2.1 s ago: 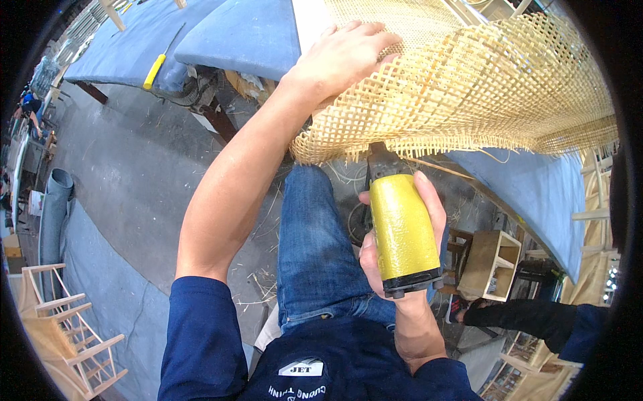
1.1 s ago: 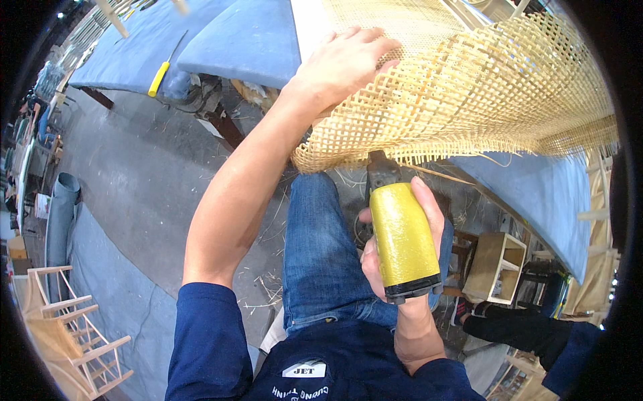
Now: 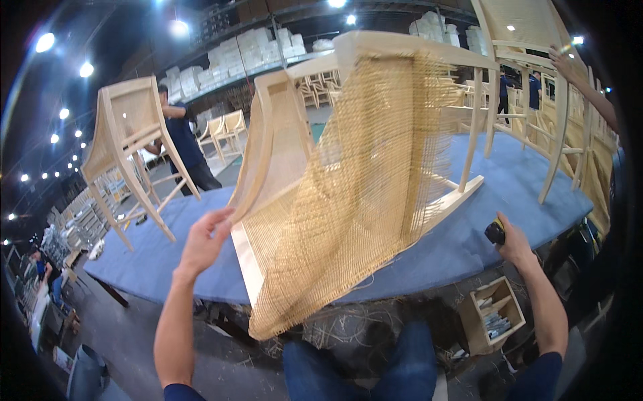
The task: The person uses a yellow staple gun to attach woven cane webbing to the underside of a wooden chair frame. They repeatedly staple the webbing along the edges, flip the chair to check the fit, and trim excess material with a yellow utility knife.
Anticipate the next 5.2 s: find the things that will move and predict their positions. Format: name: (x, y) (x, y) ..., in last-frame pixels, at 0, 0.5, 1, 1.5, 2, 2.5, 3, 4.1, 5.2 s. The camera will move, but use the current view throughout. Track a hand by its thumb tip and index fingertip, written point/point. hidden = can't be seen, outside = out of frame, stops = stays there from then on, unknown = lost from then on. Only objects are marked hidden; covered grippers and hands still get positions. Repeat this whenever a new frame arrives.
wooden chair with cane webbing: (347, 180) (347, 180) (352, 174) (337, 181) (269, 157) (266, 165) (308, 182) (331, 212) (308, 223)
left hand: (229, 225)/(232, 213) (319, 45)/(309, 33) (400, 57)/(376, 37) (397, 51)/(383, 45) unknown
right hand: (497, 246)/(499, 213) (474, 230)/(485, 210) (461, 223)/(465, 212) (400, 244)/(369, 233) (414, 242)/(385, 220) (491, 162)/(476, 134) (427, 87)/(416, 70) (451, 227)/(444, 231) (443, 288)/(447, 273)

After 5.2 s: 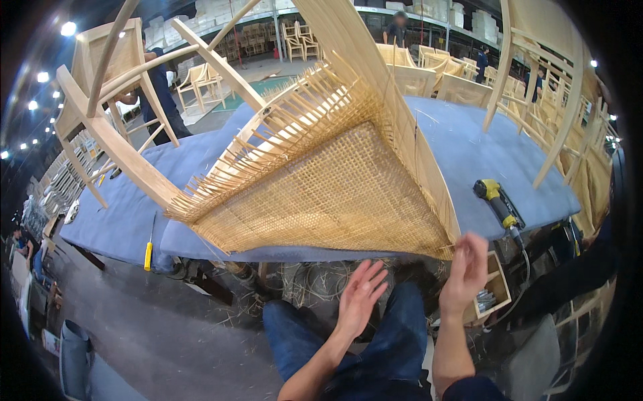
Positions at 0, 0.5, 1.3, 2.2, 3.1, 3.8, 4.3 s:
yellow pneumatic staple gun: (499, 204) (499, 204) (499, 204) (499, 204) (490, 194) (485, 287) (457, 283)
wooden chair with cane webbing: (306, 165) (308, 172) (319, 169) (310, 173) (333, 180) (342, 182) (334, 184)
left hand: (366, 282)/(367, 262) (390, 256)/(385, 246) (400, 254)/(398, 246) (410, 250)/(406, 243) (415, 253)/(409, 240) (420, 248)/(417, 238) (417, 248)/(416, 240)
right hand: (455, 251)/(461, 236) (440, 264)/(426, 253) (427, 269)/(433, 256) (437, 260)/(431, 251) (490, 208)/(495, 185) (474, 297)/(490, 265) (442, 294)/(466, 255)

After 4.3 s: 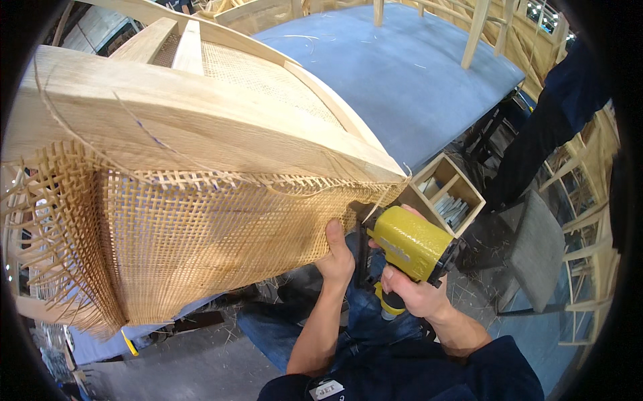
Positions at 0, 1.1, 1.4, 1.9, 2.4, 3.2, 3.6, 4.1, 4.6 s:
yellow pneumatic staple gun: (405, 251) (403, 269) (411, 275) (410, 270) (406, 263) (350, 276) (350, 287) (352, 287) (376, 269)
wooden chair with cane webbing: (206, 190) (193, 198) (204, 194) (166, 209) (165, 208) (187, 191) (192, 198) (173, 201) (188, 173)
left hand: (332, 222)/(330, 208) (322, 218)/(312, 198) (332, 232)/(320, 211) (269, 267)/(252, 238) (275, 241)/(257, 225) (285, 252)/(278, 237) (290, 254)/(293, 242) (266, 301)/(266, 277) (109, 324)/(109, 303)
right hand: (389, 272)/(403, 209) (390, 296)/(399, 232) (394, 299)/(412, 234) (394, 294)/(409, 227) (389, 294)/(404, 220) (326, 306)/(339, 235) (322, 309)/(334, 241) (335, 317)/(342, 248) (364, 297)/(375, 224)

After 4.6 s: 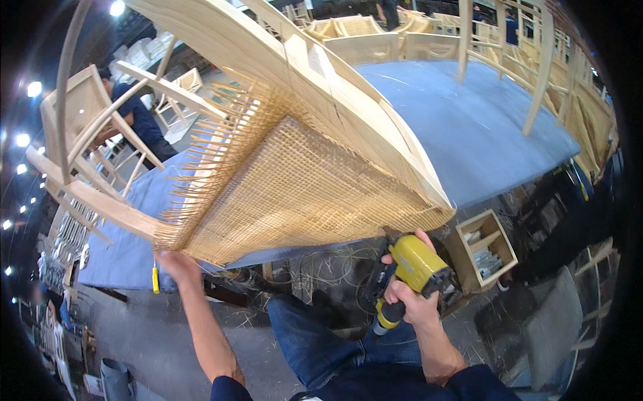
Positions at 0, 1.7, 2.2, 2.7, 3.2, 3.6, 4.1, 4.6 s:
yellow pneumatic staple gun: (410, 271) (408, 249) (395, 245) (387, 246) (398, 277) (372, 278) (349, 265) (351, 254)
wooden chair with cane webbing: (281, 160) (323, 163) (329, 172) (321, 165) (299, 171) (300, 169) (301, 182) (306, 171)
left hand: (153, 249)/(163, 234) (346, 227)/(332, 216) (346, 230)/(343, 219) (339, 222)/(334, 210) (302, 262)/(300, 246) (309, 232)/(305, 221) (315, 236)/(311, 226) (308, 231)/(312, 222)
right hand: (395, 286)/(419, 232) (388, 274)/(410, 208) (377, 264)/(392, 203) (368, 267)/(381, 211) (381, 298)/(391, 240) (354, 298)/(366, 236) (330, 286)/(347, 225) (332, 278)/(350, 215)

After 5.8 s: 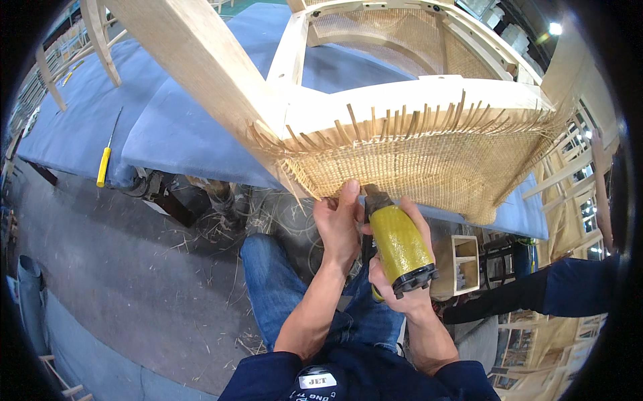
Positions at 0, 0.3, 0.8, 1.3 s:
yellow pneumatic staple gun: (398, 246) (396, 242) (385, 238) (419, 275)
wooden chair with cane webbing: (397, 130) (398, 129) (406, 132) (424, 115)
left hand: (350, 182)/(352, 182) (351, 179)/(354, 184) (352, 178)/(351, 180) (279, 219)/(278, 202)
right hand: (377, 259)/(406, 202) (373, 256)/(405, 200) (363, 255)/(397, 196) (403, 291)/(422, 241)

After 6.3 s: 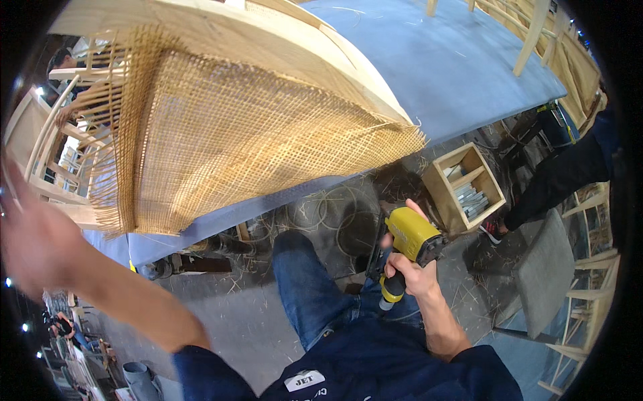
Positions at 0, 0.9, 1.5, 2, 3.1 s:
yellow pneumatic staple gun: (408, 243) (369, 271) (334, 233) (252, 279) (275, 277)
right hand: (393, 258)/(409, 203) (363, 301)/(348, 239) (323, 260)/(353, 195) (383, 251)/(381, 214) (469, 205)/(468, 201)

